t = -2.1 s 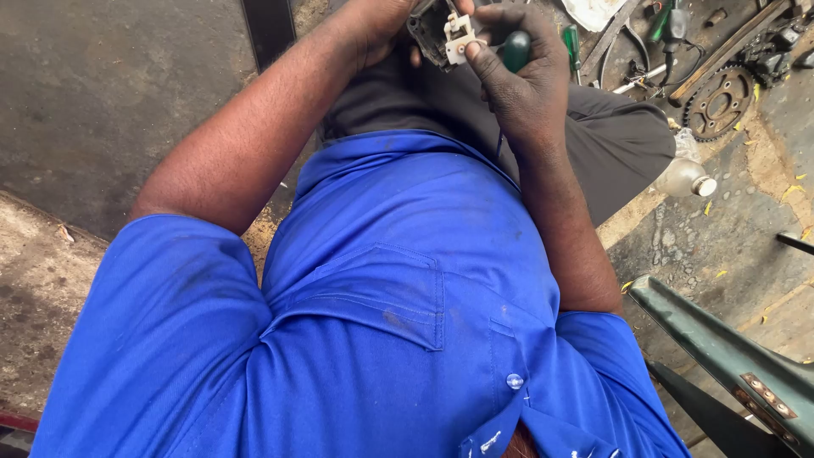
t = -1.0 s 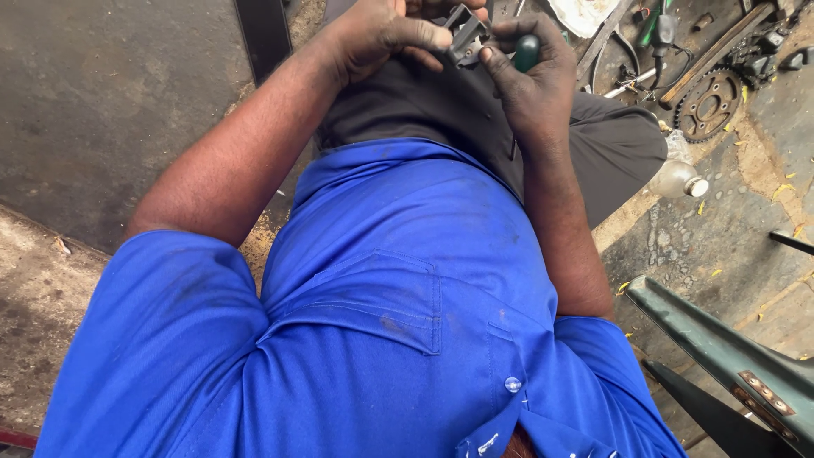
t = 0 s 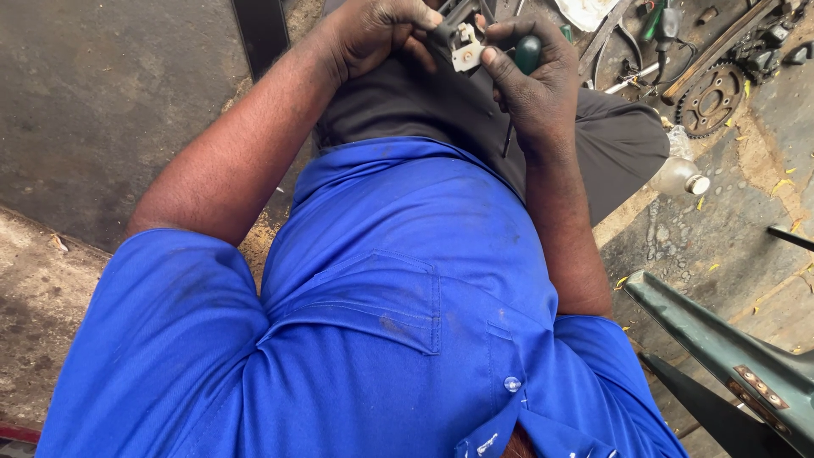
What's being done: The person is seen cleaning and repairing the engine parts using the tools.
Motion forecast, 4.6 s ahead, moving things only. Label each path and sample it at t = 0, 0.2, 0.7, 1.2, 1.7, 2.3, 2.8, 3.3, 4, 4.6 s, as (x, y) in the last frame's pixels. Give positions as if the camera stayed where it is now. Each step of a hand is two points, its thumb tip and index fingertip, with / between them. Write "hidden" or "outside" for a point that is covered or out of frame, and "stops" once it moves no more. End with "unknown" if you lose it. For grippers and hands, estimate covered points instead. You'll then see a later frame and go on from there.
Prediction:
white plastic switch insert: (466, 48) (466, 42) (471, 39) (464, 25) outside outside outside outside outside outside
green-handled screwdriver: (527, 55) (528, 53) (526, 52) (525, 48) (524, 19) (483, 1) (482, 5) outside outside outside
black switch housing half with bracket: (453, 32) (449, 38) (456, 41) (450, 31) (476, 4) outside outside outside stops
left hand: (434, 20)/(454, 24) (436, 13)/(450, 21) (439, 18)/(453, 21) (452, 67)/(480, 15) (487, 10)/outside outside outside outside outside outside
right hand: (484, 51)/(495, 37) (486, 48)/(499, 35) (490, 41)/(495, 30) (492, 43)/(504, 22) (498, 6)/outside outside outside outside outside outside

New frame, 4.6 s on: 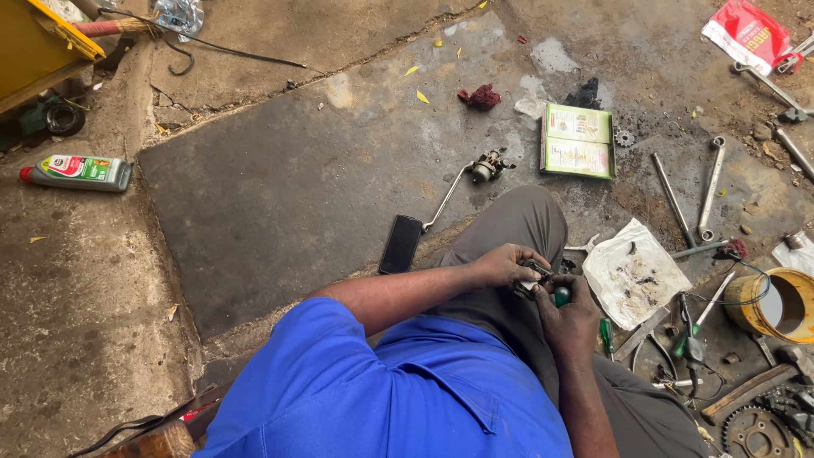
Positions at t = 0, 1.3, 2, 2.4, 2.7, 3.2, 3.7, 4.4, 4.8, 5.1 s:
white plastic switch insert: (530, 286) (535, 285) (537, 283) (534, 283) (534, 284) (540, 272) (533, 273) (558, 290) (576, 316) (548, 346)
green-handled screwdriver: (560, 296) (557, 302) (556, 301) (557, 300) (557, 297) (573, 298) (558, 294) (588, 320) (610, 336) (583, 355)
black switch housing half with bracket: (528, 279) (526, 282) (527, 285) (524, 285) (525, 284) (529, 273) (519, 276) (521, 283) (514, 290) (511, 288)
left hand: (537, 277)/(548, 268) (539, 281)/(542, 275) (543, 278)/(543, 276) (540, 278)/(540, 275) (541, 276)/(542, 272) (544, 261)/(543, 267) (536, 258)/(539, 267) (520, 263)/(526, 264) (514, 274)/(525, 282) unknown
right hand: (538, 287)/(555, 282) (543, 293)/(550, 288) (540, 294)/(549, 292) (537, 293)/(546, 290) (537, 290)/(545, 286) (548, 285)/(553, 282) (538, 286)/(547, 284) (562, 301)/(573, 299) (589, 326)/(595, 308) (559, 351)/(558, 336)

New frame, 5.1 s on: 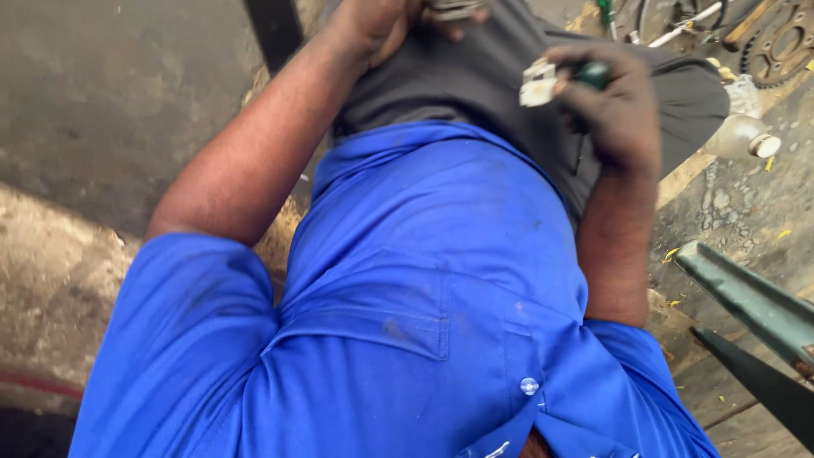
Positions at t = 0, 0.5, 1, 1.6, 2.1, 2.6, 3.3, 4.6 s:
white plastic switch insert: (538, 84) (483, 126) (576, 12) hidden hidden hidden (628, 78) (555, 80)
green-handled screwdriver: (591, 76) (508, 119) (602, 69) (536, 14) (544, 23) (549, 5) (680, 98) (626, 117)
black switch housing half with bracket: (463, 13) (450, 17) (446, 36) outside hidden hidden hidden hidden
black switch housing half: hidden hidden hidden hidden hidden hidden (548, 53) (530, 83)
right hand: (554, 87)/(551, 61) (478, 137)/(492, 116) (580, 13)/(580, 23) (545, 15)/outside (547, 26)/(549, 10) (545, 5)/outside (634, 66)/(648, 55) (581, 91)/(588, 81)

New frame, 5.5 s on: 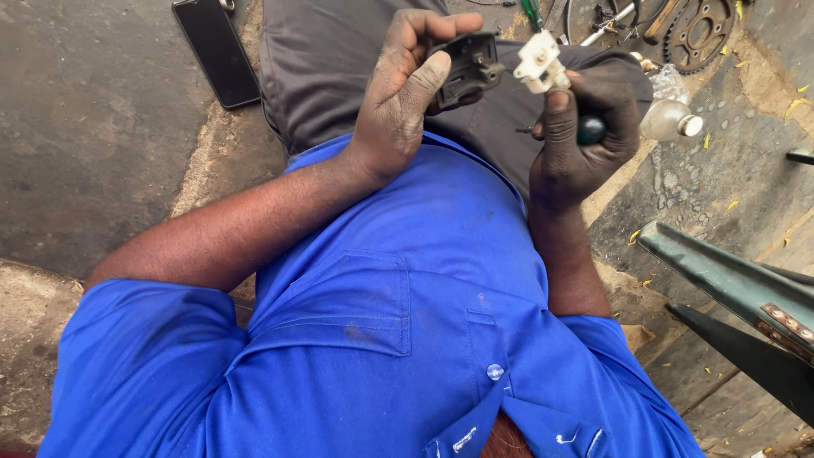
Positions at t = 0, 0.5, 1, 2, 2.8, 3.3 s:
white plastic switch insert: (539, 62) (483, 69) (470, 86) (469, 114) (478, 107) (489, 98)
green-handled screwdriver: (588, 130) (531, 140) (533, 142) (545, 134) stops
black switch housing half: (467, 70) (473, 58) (477, 64) (444, 139) (442, 113) (455, 97)
left hand: (442, 54)/(455, 31) (448, 61)/(436, 51) (445, 49)/(452, 44) (458, 36)/(492, 85) (478, 88)/(487, 78) (483, 110)/(501, 64)
right hand: (558, 94)/(564, 90) (490, 102)/(505, 99) (498, 103)/(508, 100) (491, 119)/(504, 104) (495, 111)/(506, 96) (501, 113)/(516, 82)

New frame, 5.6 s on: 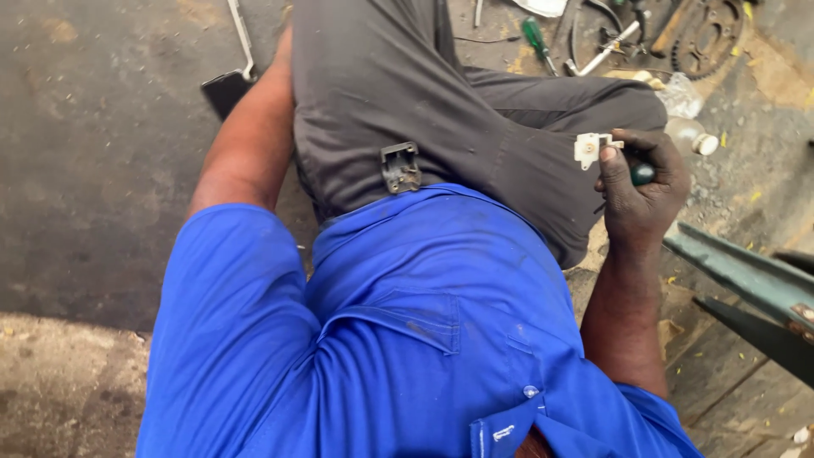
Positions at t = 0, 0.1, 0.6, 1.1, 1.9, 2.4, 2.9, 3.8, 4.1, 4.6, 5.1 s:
white plastic switch insert: (591, 149) (591, 150) (587, 142) (582, 127) (536, 144) (415, 204) (319, 314) (314, 270) (321, 279) stops
green-handled screwdriver: (640, 174) (639, 174) (643, 173) (642, 160) (611, 152) (488, 181) (385, 277) (380, 242) (386, 260) (384, 254) (392, 259)
black switch housing half with bracket: hidden hidden (356, 45) (525, 169) (505, 180) (370, 254) (266, 340) (291, 298) (293, 300) (301, 294) (302, 296)
left hand: outside (301, 4)/(295, 1) (390, 70)/(337, 18) (526, 202)/(528, 137) (496, 218)/(523, 108) (371, 301)/(364, 217) (279, 383)/(261, 306) (311, 331)/(283, 259) (313, 333)/(284, 261) (315, 325)/(292, 254) (313, 328)/(302, 252)
right hand: (609, 147)/(615, 141) (608, 149)/(615, 142) (607, 138)/(616, 135) (605, 128)/(614, 125) (562, 143)/(570, 126) (439, 199)/(451, 180) (345, 309)/(348, 285) (337, 261)/(344, 245) (339, 275)/(338, 258) (340, 276)/(341, 262) (345, 279)/(345, 264)

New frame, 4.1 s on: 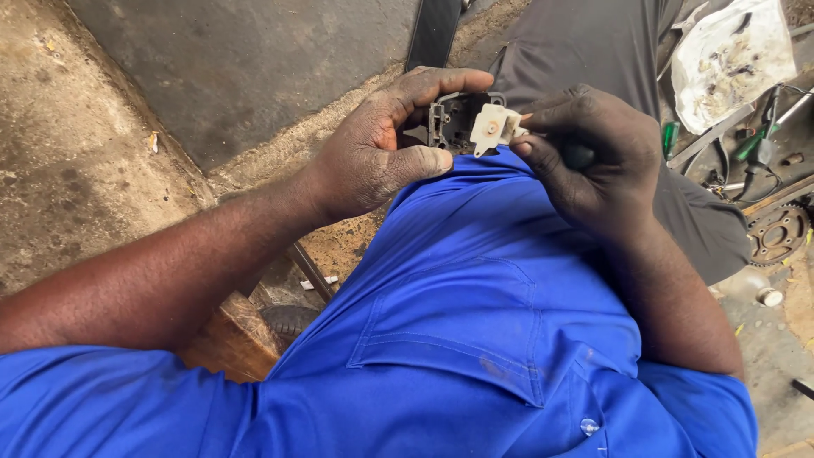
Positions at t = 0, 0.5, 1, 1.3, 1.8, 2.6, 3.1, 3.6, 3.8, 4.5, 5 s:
white plastic switch insert: (495, 127) (487, 127) (490, 130) (487, 133) (483, 141) (487, 139) (483, 143) (509, 119) (513, 117) (517, 114) (493, 145)
green-handled screwdriver: (577, 155) (574, 151) (581, 160) (576, 165) (573, 175) (578, 180) (571, 185) (594, 173) (599, 170) (604, 159) (596, 167)
black switch housing half with bracket: (458, 122) (459, 126) (462, 127) (464, 129) (464, 133) (462, 130) (464, 126) (435, 115) (437, 119) (459, 130) (460, 150)
left hand: (445, 166)/(484, 80) (449, 163)/(482, 86) (452, 161)/(493, 91) (453, 163)/(493, 90) (458, 184)/(494, 102) (454, 178)/(490, 87) (456, 174)/(489, 83) (474, 164)/(425, 78) (475, 171)/(433, 52) (440, 173)/(477, 93) (423, 173)/(497, 99)
right hand: (516, 136)/(531, 121) (509, 140)/(523, 128) (516, 145)/(525, 133) (513, 143)/(522, 131) (509, 158)/(526, 144) (510, 160)/(532, 146) (507, 155)/(524, 144) (538, 144)/(555, 137) (541, 141)/(558, 137) (551, 125)/(564, 120) (534, 139)/(538, 128)

